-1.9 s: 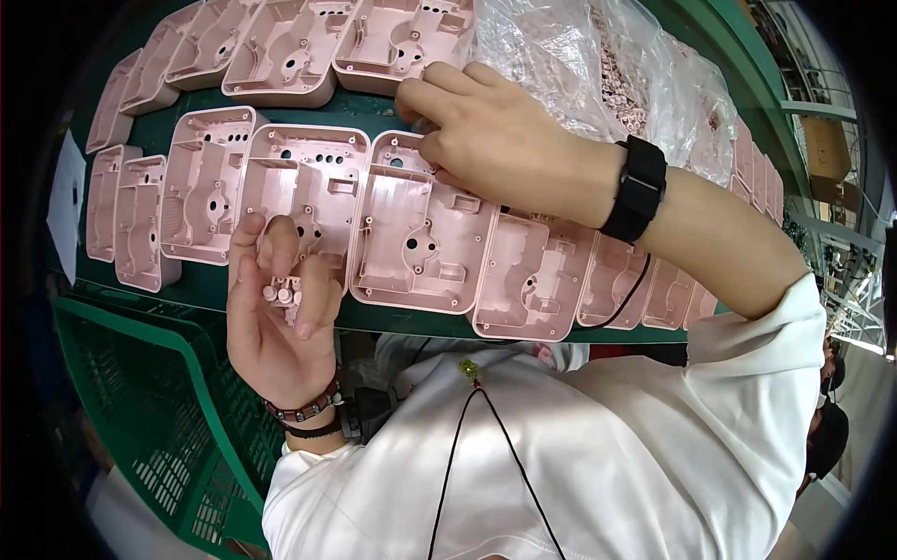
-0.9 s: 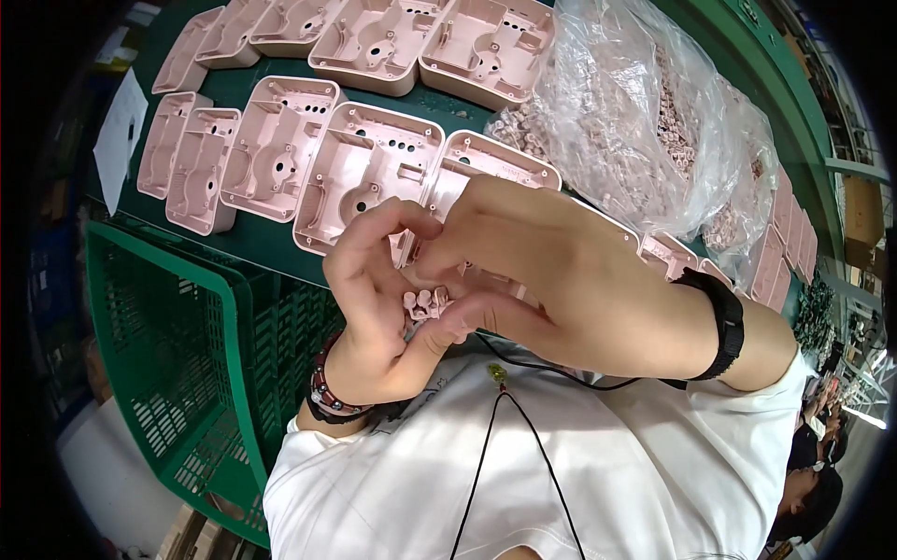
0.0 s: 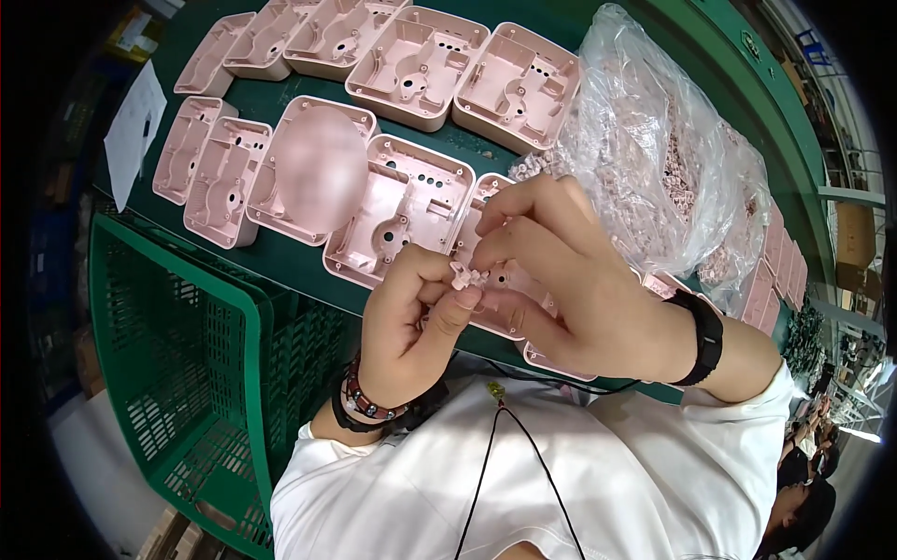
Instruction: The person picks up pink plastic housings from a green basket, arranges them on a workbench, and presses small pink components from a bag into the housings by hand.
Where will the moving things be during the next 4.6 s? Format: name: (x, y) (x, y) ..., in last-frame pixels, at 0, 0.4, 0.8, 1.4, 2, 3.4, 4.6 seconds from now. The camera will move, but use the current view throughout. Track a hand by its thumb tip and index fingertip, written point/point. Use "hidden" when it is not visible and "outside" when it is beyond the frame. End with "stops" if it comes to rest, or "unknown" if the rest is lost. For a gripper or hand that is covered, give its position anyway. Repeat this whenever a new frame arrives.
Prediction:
first handful of small pink button parts: (425, 316) (370, 302) (325, 290) (317, 313) (309, 338) (277, 317) (267, 373)
small pink button strip: (467, 276) (416, 271) hidden hidden hidden hidden hidden
small pink button strip: hidden hidden (313, 260) (334, 275) (331, 321) hidden hidden
left hand: (466, 298)/(457, 288) (417, 287)/(408, 258) (304, 254)/(280, 225) (313, 291)/(314, 265) (352, 327)/(295, 285) (257, 316)/(237, 267) (283, 356)/(285, 331)
right hand: (503, 282)/(488, 264) (449, 268)/(448, 253) (432, 169)/(429, 163) (457, 163)/(428, 154) (351, 332)/(345, 308) (283, 300)/(267, 289) (310, 343)/(294, 335)

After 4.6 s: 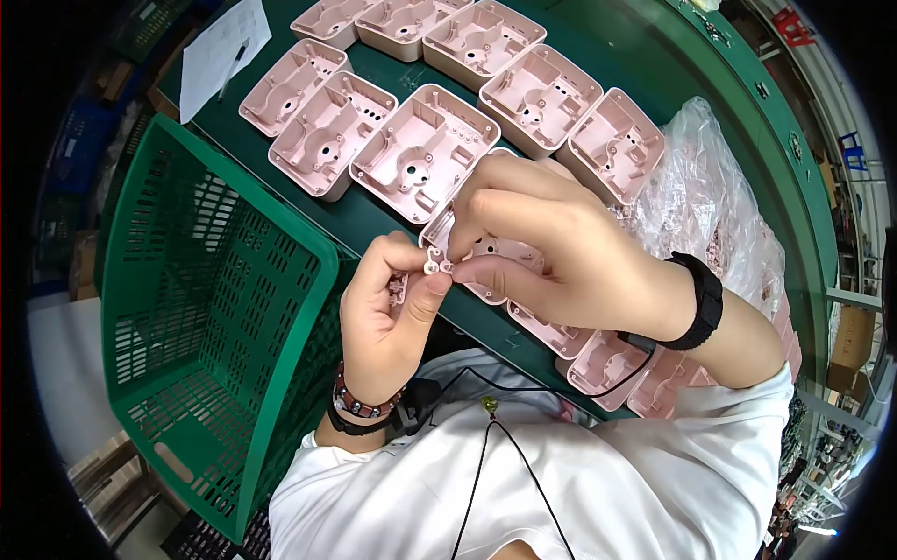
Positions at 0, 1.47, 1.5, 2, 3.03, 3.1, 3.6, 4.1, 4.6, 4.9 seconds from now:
left hand: (437, 274)/(430, 257) (304, 262)/(274, 237) (303, 260)/(273, 236) (316, 271)/(276, 256) (281, 270)/(260, 254) (282, 269)/(260, 253) (262, 246)/(250, 237) (514, 107)/(504, 102) (775, 242)/(779, 235) (750, 226)/(754, 219)
right hand: (474, 269)/(474, 254) (372, 100)/(360, 100) (369, 98)/(357, 99) (301, 257)/(288, 243) (323, 72)/(319, 65) (308, 63)/(311, 53) (315, 14)/(324, 4) (854, 288)/(847, 285) (790, 397)/(796, 384) (786, 415)/(791, 403)

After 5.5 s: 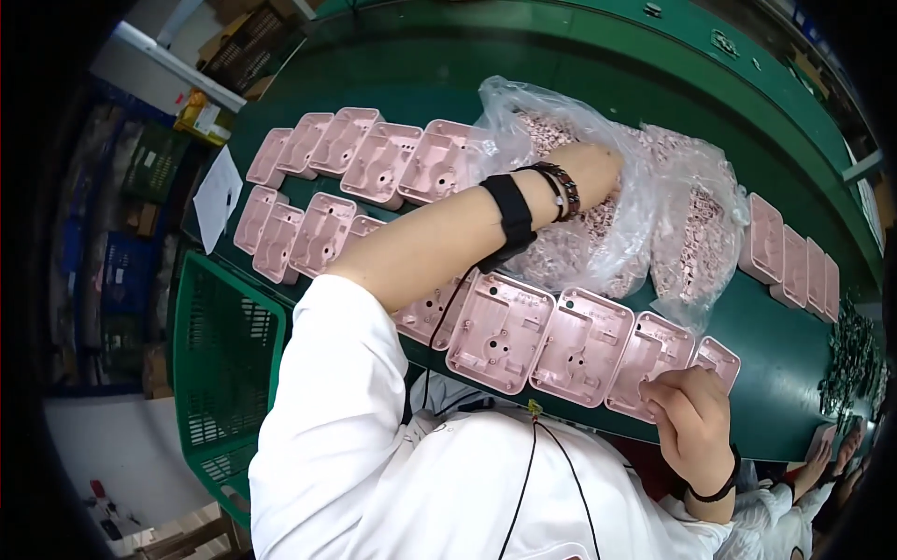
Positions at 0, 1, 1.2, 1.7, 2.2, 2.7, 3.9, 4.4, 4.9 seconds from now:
second handful of small pink button parts: hidden hidden hidden (490, 140) (480, 200) (467, 272) (237, 238) (257, 231) (304, 224)
small pink button strip: hidden hidden hidden hidden hidden hidden hidden (250, 220) (318, 215)
left hand: (611, 184)/(606, 171) (621, 174)/(605, 163) (621, 150)/(601, 142) (498, 100)/(508, 110) (430, 194)/(443, 217) (511, 276)/(515, 256) (225, 224)/(231, 216) (231, 225)/(255, 221) (321, 217)/(313, 213)
right hand: (655, 405)/(651, 390) (670, 390)/(667, 375) (682, 367)/(679, 353) (581, 174)/(577, 172) (549, 176)/(554, 154) (514, 276)/(512, 250) (458, 142)/(457, 138) (463, 146)/(461, 141) (332, 204)/(324, 194)

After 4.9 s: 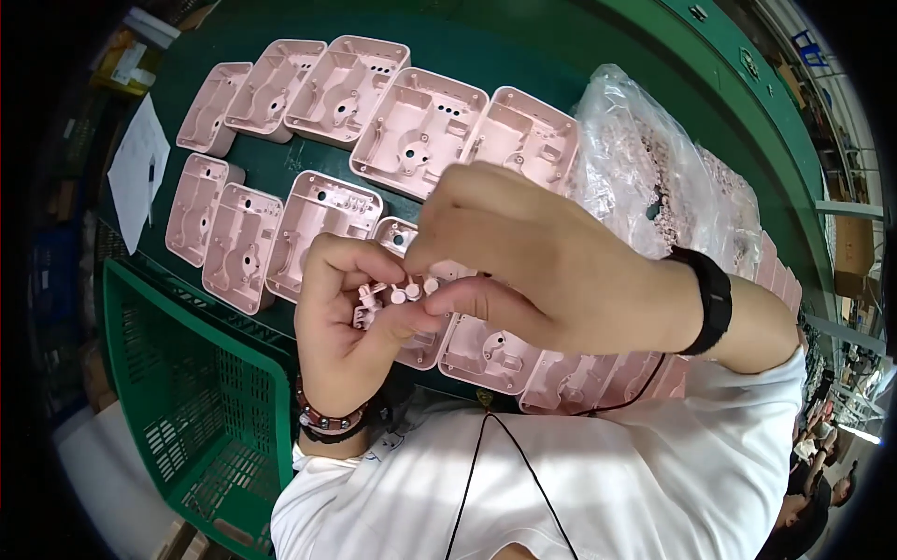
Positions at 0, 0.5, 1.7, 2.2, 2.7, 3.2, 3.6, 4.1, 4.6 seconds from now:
second handful of small pink button parts: (369, 305) (385, 316) (258, 301) (256, 297) (250, 310) (258, 325) (277, 340) (288, 350) (271, 371)
left hand: (434, 305)/(373, 266) (401, 336)/(384, 285) (228, 274)/(234, 254) (219, 277)/(232, 244) (215, 292)/(227, 258) (216, 297)/(237, 256) (231, 307)/(260, 269) (245, 302)/(283, 269) (246, 332)/(284, 316)
right hand: (450, 266)/(431, 243) (398, 286)/(384, 272) (451, 100)/(449, 96) (452, 106)/(446, 99) (456, 99)/(444, 101) (457, 112)/(440, 110) (283, 310)/(270, 300) (287, 303)/(279, 288) (278, 307)/(262, 306)

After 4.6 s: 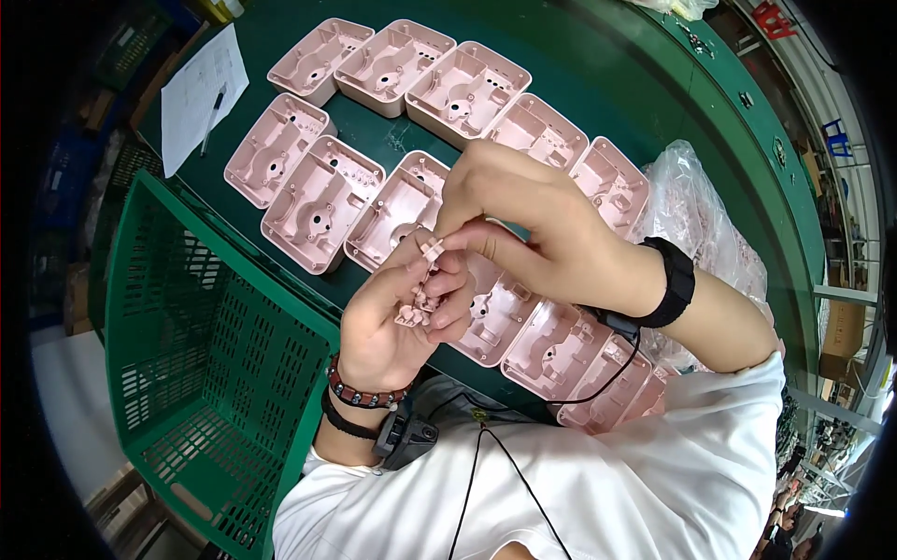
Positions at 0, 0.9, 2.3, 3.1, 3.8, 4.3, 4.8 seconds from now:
second handful of small pink button parts: (416, 307) hidden (315, 260) hidden hidden (290, 314) (257, 318)
small pink button strip: hidden hidden hidden (347, 295) (334, 270) (288, 273) hidden
left hand: (405, 255)/(452, 252) (324, 259)/(347, 276) (277, 232)/(305, 220) (309, 307)/(354, 275) (322, 292)/(333, 263) (310, 276)/(307, 262) (231, 291)/(231, 267)
right hand: (460, 239)/(453, 229) (479, 52)/(487, 42) (505, 65)/(502, 64) (384, 286)/(367, 268) (369, 268)/(362, 245) (323, 272)/(318, 254) (412, 40)/(416, 32)

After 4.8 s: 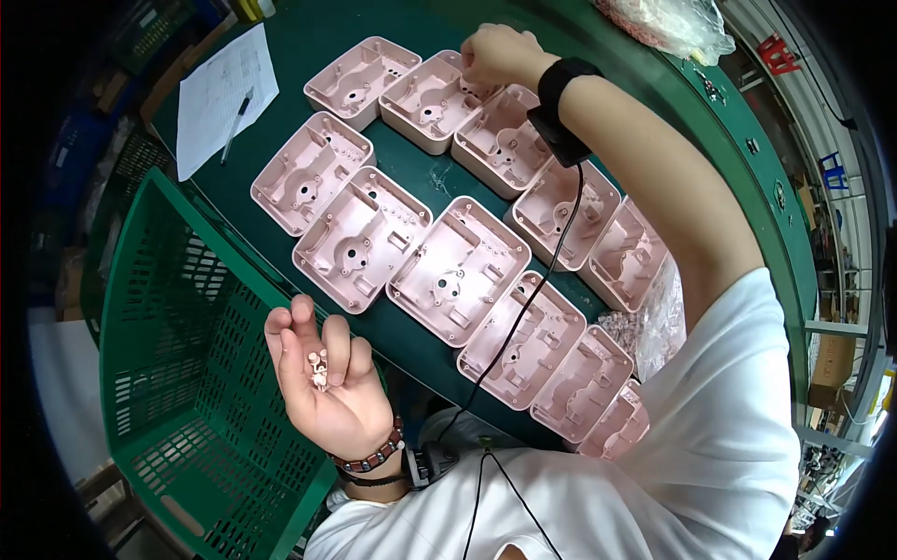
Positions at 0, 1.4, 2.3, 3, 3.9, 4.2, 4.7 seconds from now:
second handful of small pink button parts: (318, 370) (345, 393) (308, 373) (293, 368) hidden hidden hidden
left hand: (285, 336)/(287, 311) (286, 351)/(316, 290) (271, 333)/(282, 324) (263, 336)/(273, 327) (805, 336)/(813, 318) (758, 337)/(763, 321) (757, 354)/(763, 337)
right hand: (470, 73)/(474, 66) (362, 362)/(347, 359) (396, 57)/(395, 49) (395, 71)/(389, 63) (793, 432)/(794, 423) (765, 368)/(764, 361) (763, 345)/(765, 335)

